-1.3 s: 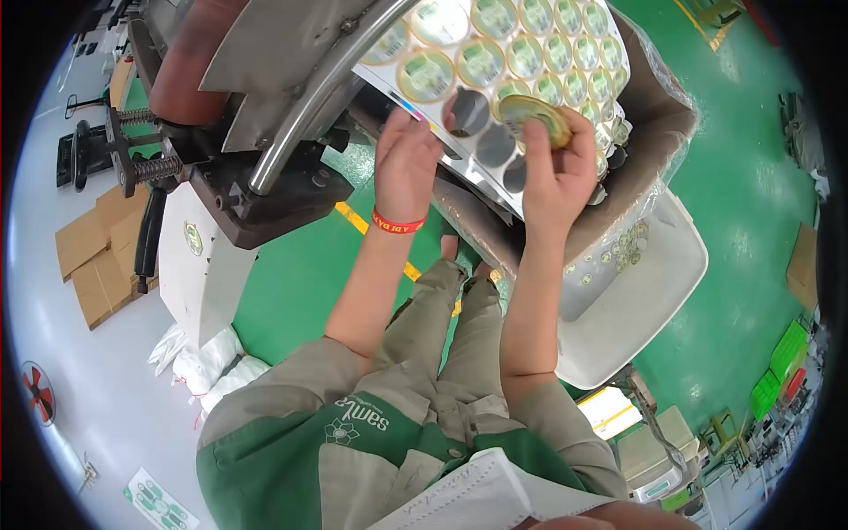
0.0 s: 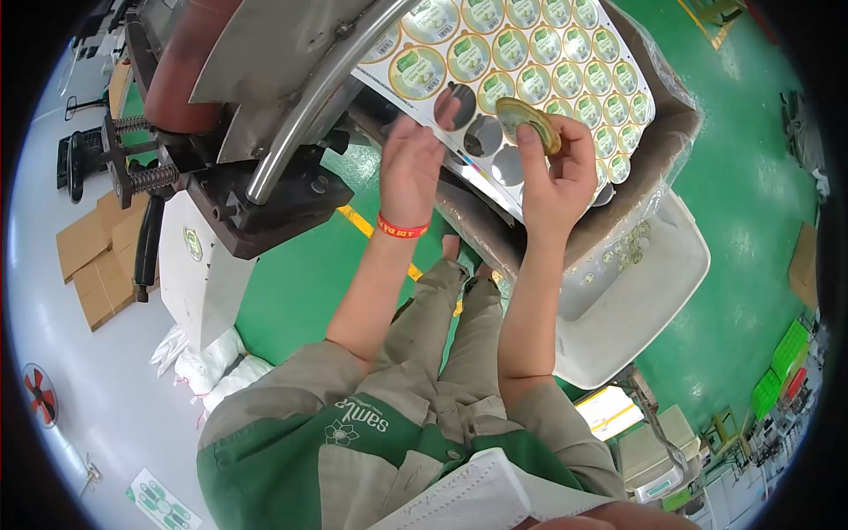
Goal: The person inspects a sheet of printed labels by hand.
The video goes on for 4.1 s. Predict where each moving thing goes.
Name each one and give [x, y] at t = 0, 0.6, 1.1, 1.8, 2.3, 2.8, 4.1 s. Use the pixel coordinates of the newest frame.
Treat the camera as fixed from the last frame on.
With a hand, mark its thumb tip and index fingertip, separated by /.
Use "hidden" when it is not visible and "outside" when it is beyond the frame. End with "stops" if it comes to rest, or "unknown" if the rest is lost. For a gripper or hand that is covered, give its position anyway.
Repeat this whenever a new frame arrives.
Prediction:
printed sheet of round labels: [523, 86] [531, 90] [528, 103] [512, 108] [524, 108] [520, 101] [518, 88]
stack of round gold-green labels: [529, 125] [510, 131] [477, 128] [679, 212] hidden hidden hidden
round gold-green label: [379, 44] [379, 44] [379, 44] [415, 73] [440, 94] [504, 116] [517, 121]
left hand: [432, 130]/[441, 94] [430, 126]/[438, 90] [434, 127]/[444, 100] [409, 120]/[420, 91] [405, 122]/[419, 97] [420, 126]/[435, 95] [421, 128]/[433, 89]
right hand: [524, 127]/[539, 120] [499, 136]/[512, 121] [473, 137]/[483, 122] [677, 216]/[682, 206] [488, 117]/[519, 81] [499, 117]/[509, 110] [509, 124]/[525, 117]

